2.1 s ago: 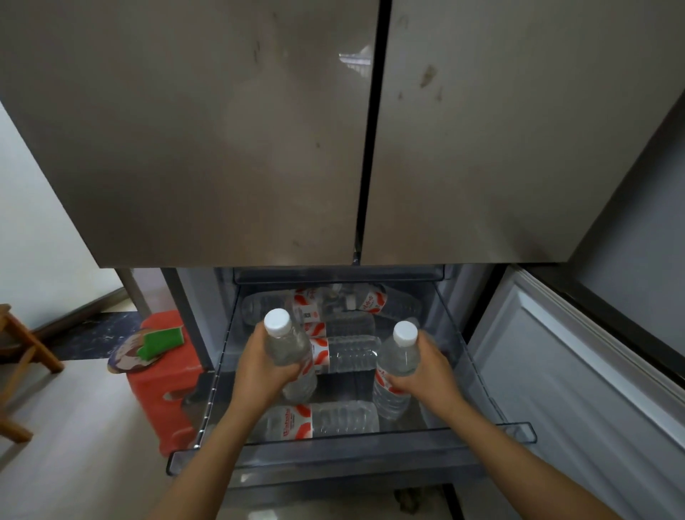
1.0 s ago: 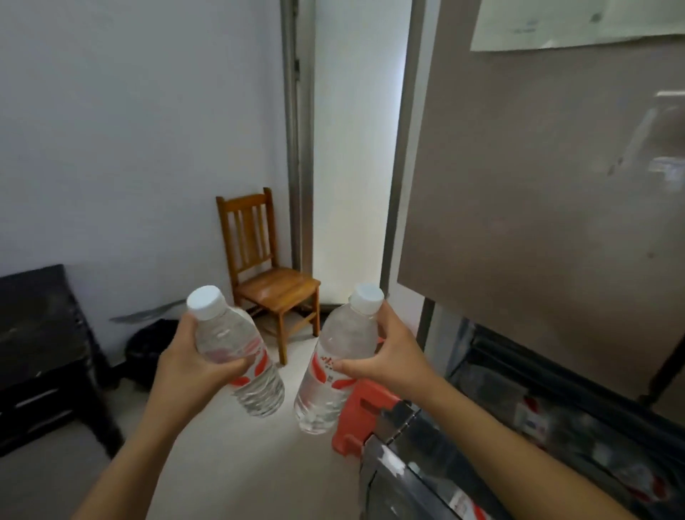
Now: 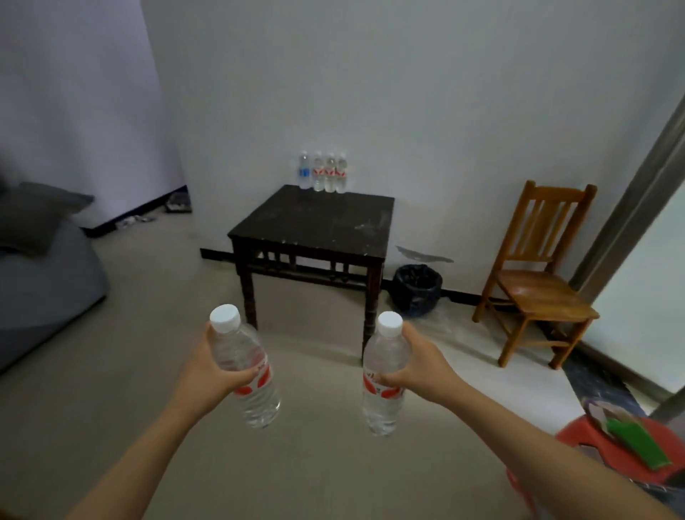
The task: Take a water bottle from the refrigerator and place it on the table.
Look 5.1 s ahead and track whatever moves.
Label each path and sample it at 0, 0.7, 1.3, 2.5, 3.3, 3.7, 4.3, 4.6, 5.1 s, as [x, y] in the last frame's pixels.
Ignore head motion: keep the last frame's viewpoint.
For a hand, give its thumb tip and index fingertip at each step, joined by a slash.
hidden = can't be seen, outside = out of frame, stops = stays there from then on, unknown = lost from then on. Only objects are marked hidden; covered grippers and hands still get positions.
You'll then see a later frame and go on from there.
clear water bottle with red label: [246, 368] [6, 363] [9, 332] outside [57, 176] [93, 167] [167, 167] [204, 161] [246, 168]
clear water bottle with red label: [385, 373] [165, 347] [143, 309] [86, 221] [134, 184] [142, 174] [189, 178] [229, 174] [263, 179]
left hand: [267, 372]/[242, 331] [15, 364]/outside [21, 325]/outside outside [59, 164]/[56, 162] [97, 160]/[90, 153] [168, 162]/[166, 154] [206, 157]/[203, 149] [247, 164]/[247, 157]
right hand: [371, 377]/[380, 327] [141, 351]/[154, 300] [124, 307]/[129, 274] [69, 218]/[80, 196] [123, 179]/[133, 166] [133, 171]/[145, 158] [184, 173]/[195, 164] [223, 169]/[235, 161] [259, 174]/[272, 167]

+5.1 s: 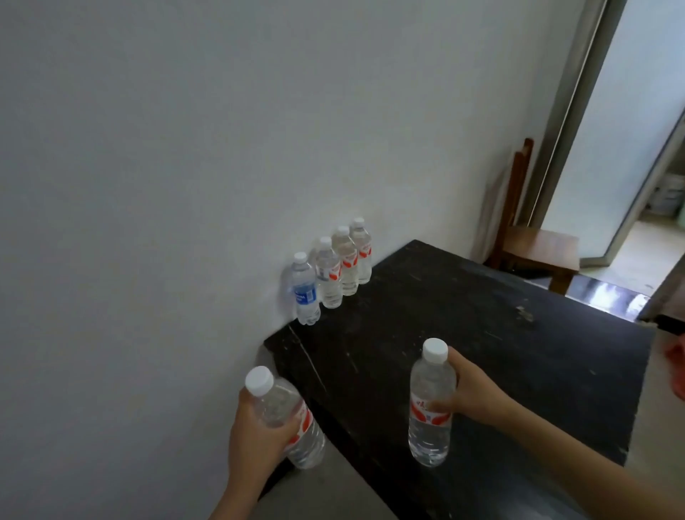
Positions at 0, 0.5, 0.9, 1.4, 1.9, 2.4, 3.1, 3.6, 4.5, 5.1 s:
clear water bottle with red label: [287, 418] [305, 318] [321, 305] [323, 297] [322, 299] [322, 298] [321, 298] [321, 298] hidden hidden
clear water bottle with red label: [431, 403] [391, 337] [376, 308] [350, 282] [342, 281] [344, 282] [344, 282] [344, 282] hidden hidden
left hand: [307, 409]/[273, 385] [318, 312]/[294, 296] [334, 299]/[312, 287] [335, 287]/[315, 281] [335, 287]/[317, 288] [336, 303]/[306, 281] [316, 323]/[309, 297] [323, 417]/[346, 382] unknown
right hand: [422, 402]/[422, 353] [377, 335]/[394, 300] [368, 306]/[375, 280] [345, 278]/[341, 255] [344, 275]/[334, 256] [353, 292]/[352, 263] [372, 350]/[381, 326] outside/[404, 496] unknown

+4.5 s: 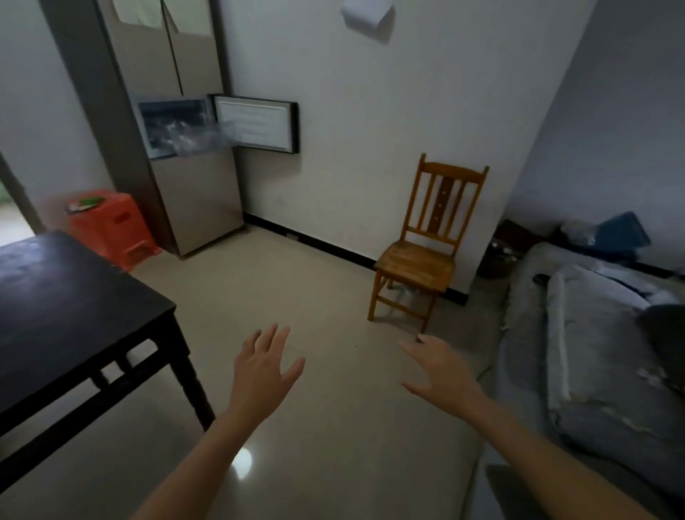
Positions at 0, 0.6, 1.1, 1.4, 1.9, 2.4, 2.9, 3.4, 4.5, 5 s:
left hand: [304, 356]/[285, 329] [349, 237]/[337, 213] [384, 207]/[374, 188] [411, 180]/[401, 162] [402, 164]/[390, 150] [366, 141]/[355, 130] [345, 139]/[336, 129] [328, 120]/[310, 118] [249, 122]/[238, 118] [238, 126]/[228, 124]
right hand: [397, 378]/[398, 335] [429, 249]/[430, 230] [454, 219]/[456, 209] [467, 189]/[467, 171] [448, 171]/[446, 155] [407, 152]/[404, 149] [384, 137]/[381, 125] [350, 132]/[346, 126] [277, 126]/[271, 119] [261, 126]/[255, 121]

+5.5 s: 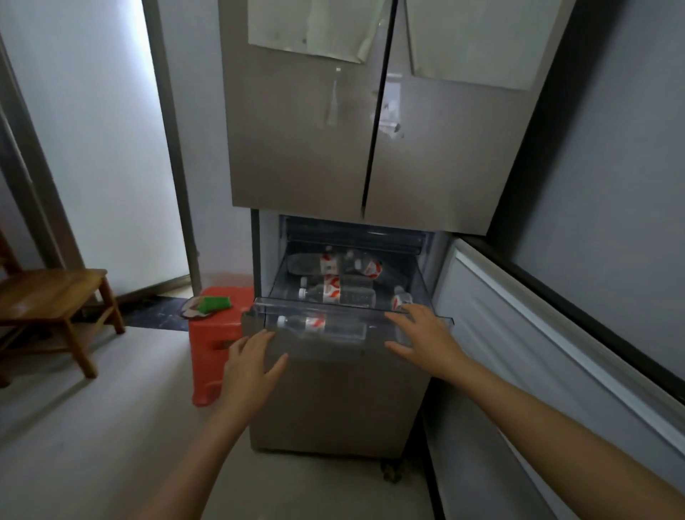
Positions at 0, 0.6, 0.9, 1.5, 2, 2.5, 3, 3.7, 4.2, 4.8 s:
clear water bottle with red label: [323, 327] [323, 327] [323, 327] [323, 327] [323, 327] [325, 324] [326, 325] [342, 293] [341, 289] [329, 267]
clear water bottle with red label: [402, 309] [402, 309] [402, 309] [406, 322] [399, 314] [384, 283] [384, 284] [385, 283] [388, 284] [374, 261]
left hand: [284, 353]/[271, 328] [319, 303]/[310, 304] [318, 294]/[308, 302] [308, 292]/[299, 300] [313, 286]/[304, 296] [306, 316]/[310, 305] [302, 324]/[308, 313] [323, 298]/[346, 283] [353, 299]/[331, 258] [339, 274]/[319, 253]
right hand: [386, 339]/[386, 306] [380, 300]/[380, 282] [382, 297]/[381, 283] [386, 308]/[395, 291] [382, 302]/[383, 275] [374, 287]/[393, 252] [375, 289]/[395, 255] [374, 287]/[395, 252] [374, 287]/[398, 254] [362, 271]/[373, 232]

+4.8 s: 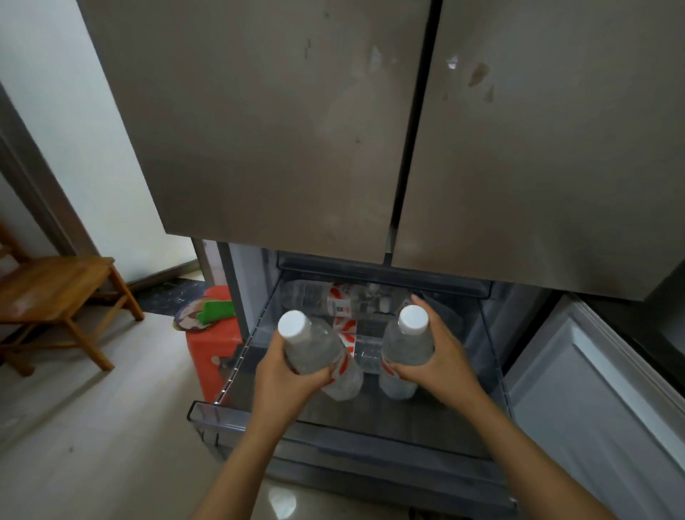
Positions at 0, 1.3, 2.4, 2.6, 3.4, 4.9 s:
clear water bottle with red label: [406, 352] outside hidden hidden hidden hidden
right hand: [382, 362]/[407, 295] outside unknown

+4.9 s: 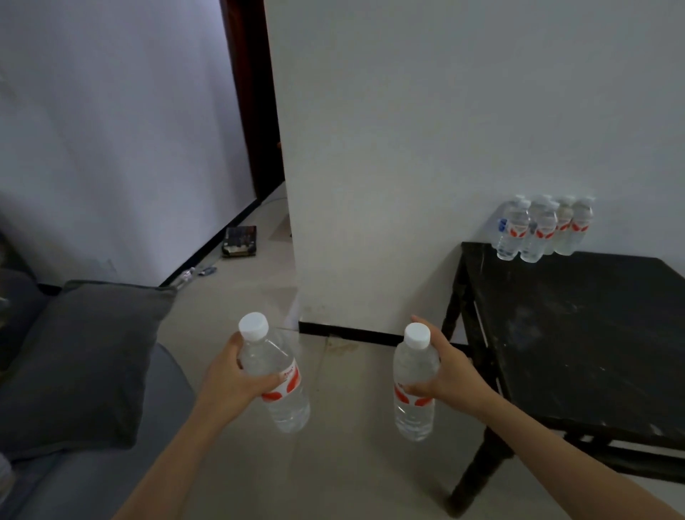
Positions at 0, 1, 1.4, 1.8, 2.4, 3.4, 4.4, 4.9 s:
clear water bottle with red label: [275, 373] [322, 246] [391, 237] [459, 223] [555, 229] [579, 226] [566, 224] [565, 225]
clear water bottle with red label: [415, 382] [397, 277] [458, 272] [521, 258] [582, 270] [593, 237] [588, 233] [584, 231]
left hand: [287, 375]/[265, 337] [328, 242]/[327, 230] [398, 234]/[399, 222] [468, 226]/[466, 210] [565, 229]/[562, 218] [586, 221]/[578, 219] [571, 216]/[571, 211] [574, 216]/[575, 214]
right hand: [398, 386]/[409, 316] [383, 273]/[409, 235] [448, 266]/[476, 229] [511, 250]/[544, 225] [567, 254]/[593, 250] [585, 226]/[600, 221] [595, 213]/[603, 213] [597, 211]/[615, 205]

